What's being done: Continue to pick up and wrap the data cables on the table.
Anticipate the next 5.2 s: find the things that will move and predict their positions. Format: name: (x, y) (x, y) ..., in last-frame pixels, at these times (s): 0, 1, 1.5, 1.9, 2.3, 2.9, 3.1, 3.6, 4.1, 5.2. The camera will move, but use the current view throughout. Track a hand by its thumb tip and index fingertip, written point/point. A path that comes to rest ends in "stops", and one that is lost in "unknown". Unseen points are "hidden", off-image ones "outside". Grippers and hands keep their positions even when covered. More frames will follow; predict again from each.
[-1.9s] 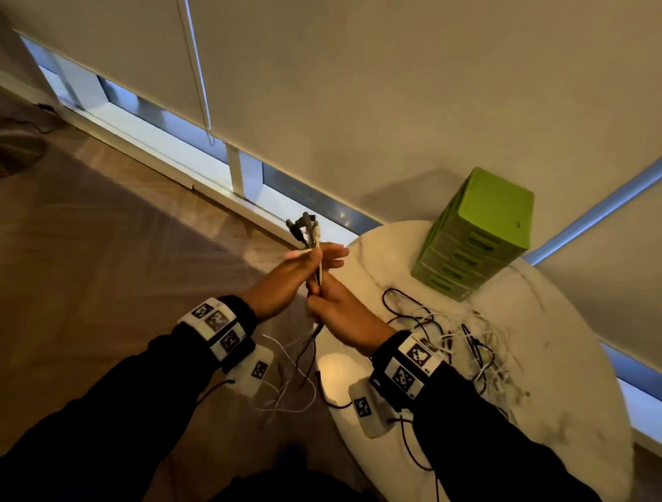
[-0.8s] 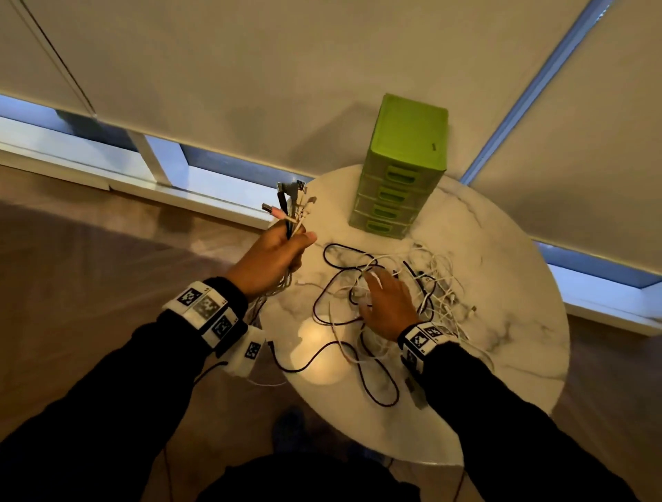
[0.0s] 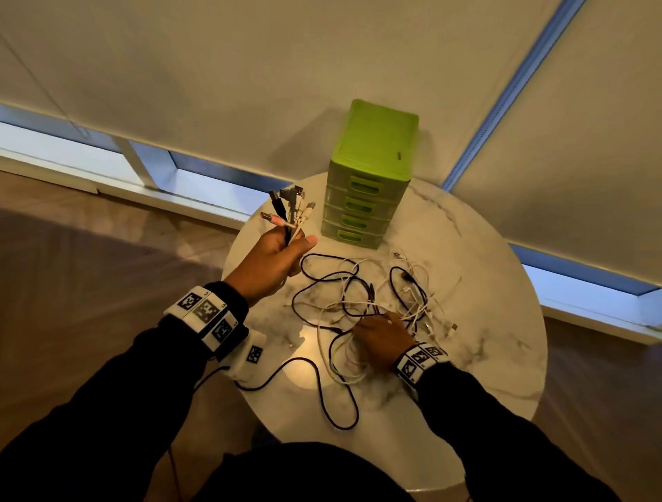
bundle of mixed data cables: (288, 238) (315, 252) (346, 257) (355, 257) (354, 254) (344, 257) (348, 257) (351, 260) (359, 259) (316, 213)
black data cable: (412, 290) (412, 290) (419, 329) (434, 313) (437, 262) (435, 276) (424, 301) (432, 299) (423, 285) (402, 237)
left hand: (313, 236)/(301, 248) (334, 257)/(325, 266) (365, 261)/(353, 270) (380, 261)/(367, 266) (380, 256)/(365, 259) (371, 255)/(369, 258) (368, 264)/(372, 247) (372, 277)/(375, 259) (387, 258)/(378, 263) (334, 196)/(331, 227)
right hand: (360, 350)/(358, 339) (345, 328)/(335, 321) (423, 300)/(434, 307) (448, 281)/(454, 290) (440, 239)/(442, 241) (433, 251)/(429, 249) (414, 279)/(408, 293) (436, 267)/(413, 270) (415, 256)/(413, 255) (427, 249)/(424, 273)

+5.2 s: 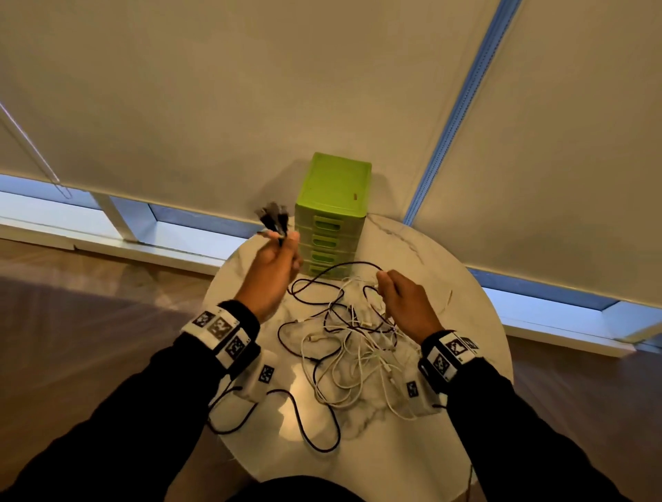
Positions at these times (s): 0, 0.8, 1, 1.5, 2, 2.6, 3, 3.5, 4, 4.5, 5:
bundle of mixed data cables: (278, 246) (240, 208) (225, 201) (292, 254) (198, 245) outside outside outside outside (44, 309) (141, 275)
black data cable: (357, 263) (322, 279) (320, 261) (318, 277) (265, 279) (85, 251) outside (41, 323) (16, 358) hidden hidden
left hand: (293, 231)/(292, 257) (252, 188)/(255, 211) (239, 185)/(237, 205) (312, 243)/(308, 260) (222, 226)/(219, 241) outside/(7, 264) outside outside outside/(28, 295) (36, 321)/(95, 305) (143, 375)/(145, 343)
right hand: (381, 273)/(381, 294) (367, 313)/(373, 328) (386, 291)/(390, 310) (319, 284)/(319, 299) (293, 283)/(288, 280) (142, 289)/(147, 298) (105, 373)/(112, 324) (35, 328)/(38, 332) (33, 364)/(71, 304) (32, 315)/(23, 331) (109, 269)/(109, 280)

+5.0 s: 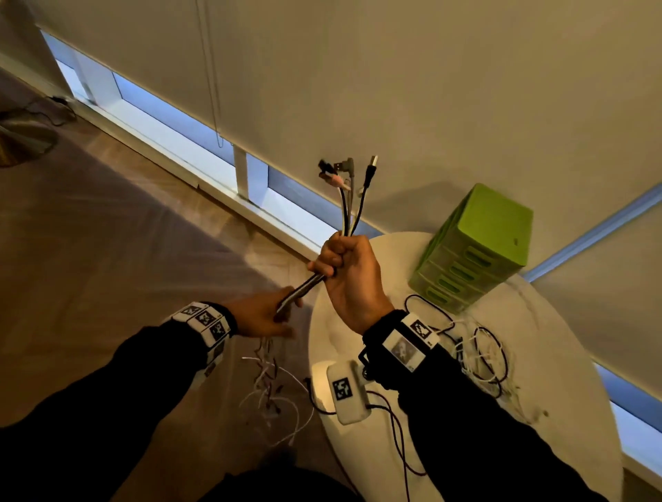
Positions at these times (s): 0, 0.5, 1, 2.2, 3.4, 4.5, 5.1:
bundle of mixed data cables: (339, 252) (373, 280) (400, 296) (493, 337) (498, 304) (484, 295) (469, 272)
white data cable: hidden hidden hidden (496, 416) (520, 344) (500, 343) (536, 313)
left hand: (297, 333)/(301, 306) (390, 260)/(390, 283) (431, 290)/(421, 296) (515, 349)/(497, 345) (524, 303)/(517, 320) (501, 283)/(500, 308) (497, 258)/(489, 280)
right hand: (339, 242)/(345, 253) (348, 311)/(355, 305) (361, 313)/(365, 320) (499, 420)/(495, 421) (526, 344)/(510, 353) (499, 349)/(483, 370) (527, 347)/(517, 371)

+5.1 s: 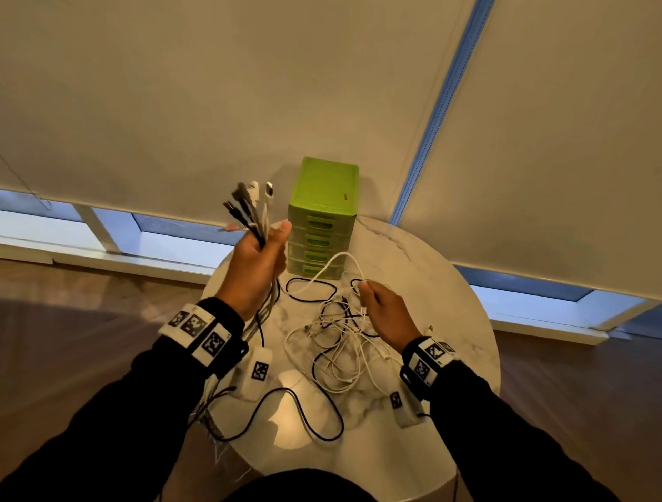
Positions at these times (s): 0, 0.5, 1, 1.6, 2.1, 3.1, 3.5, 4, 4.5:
bundle of mixed data cables: (261, 243) (301, 256) (217, 194) (278, 252) (87, 255) outside outside outside (51, 308)
white data cable: (343, 254) (318, 291) (307, 273) (302, 265) (175, 231) (6, 341) outside hidden hidden
left hand: (282, 221)/(279, 243) (313, 245)/(321, 259) (230, 182)/(228, 197) (298, 239)/(302, 247) (93, 228)/(109, 241) outside outside outside/(22, 284) (70, 328)/(68, 346)
right hand: (360, 284)/(362, 307) (312, 294)/(312, 304) (365, 310)/(371, 328) (303, 275)/(301, 285) (223, 260)/(211, 260) (1, 329)/outside (75, 363)/(63, 356) outside (1, 310)/(18, 325)

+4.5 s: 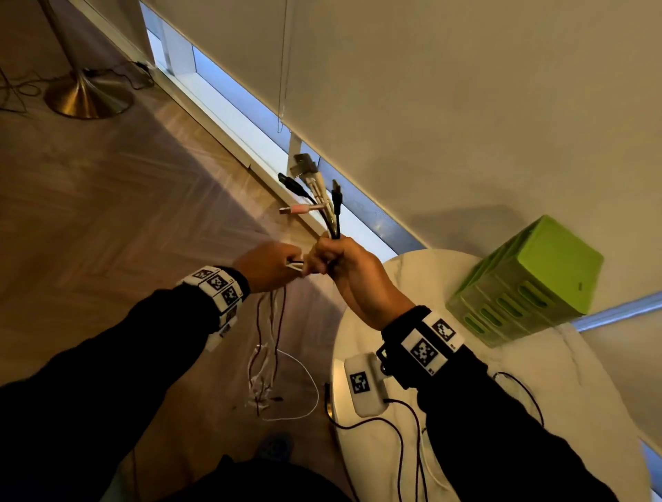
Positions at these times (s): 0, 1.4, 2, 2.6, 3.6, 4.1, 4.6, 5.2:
bundle of mixed data cables: (327, 248) (423, 282) (532, 327) (538, 388) (531, 374) (550, 369) (545, 367) (534, 353)
white data cable: hidden hidden hidden (519, 392) (569, 372) (593, 395) (597, 405) (557, 389)
left hand: (314, 264)/(299, 272) (440, 271)/(424, 294) (549, 324)/(532, 342) (553, 393)/(529, 405) (549, 374)/(526, 390) (585, 371)/(570, 382) (579, 379)/(566, 387) (568, 371)/(542, 369)
right hand: (322, 241)/(331, 262) (379, 354)/(391, 331) (509, 420)/(503, 420) (528, 397)/(520, 379) (558, 372)/(570, 374) (585, 400)/(591, 397) (592, 405)/(605, 369) (550, 390)/(538, 386)

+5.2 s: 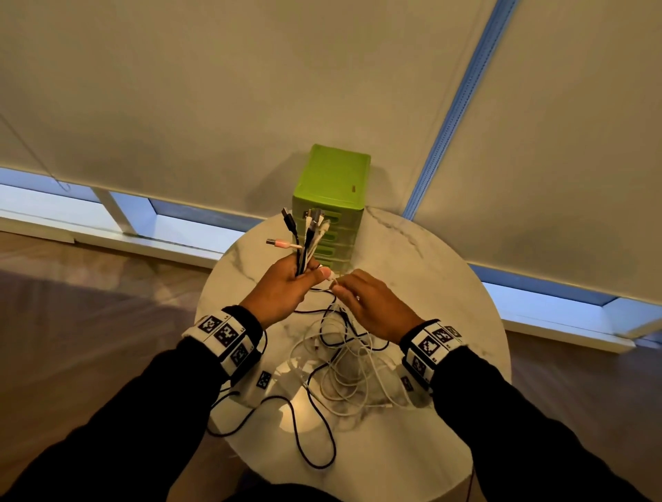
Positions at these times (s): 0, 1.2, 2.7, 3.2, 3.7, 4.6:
bundle of mixed data cables: (301, 269) (275, 258) (240, 221) (253, 250) (258, 246) (152, 239)
white data cable: (337, 285) (311, 276) (302, 275) (317, 206) (302, 268) (233, 292)
left hand: (328, 267)/(316, 277) (289, 234)/(305, 258) (252, 201)/(264, 218) (276, 233)/(271, 254) (283, 231)/(281, 246) (173, 215)/(165, 241)
right hand: (335, 289)/(334, 290) (313, 278)/(313, 291) (324, 312)/(333, 331) (337, 248)/(336, 270) (304, 284)/(311, 304) (299, 270)/(280, 263)

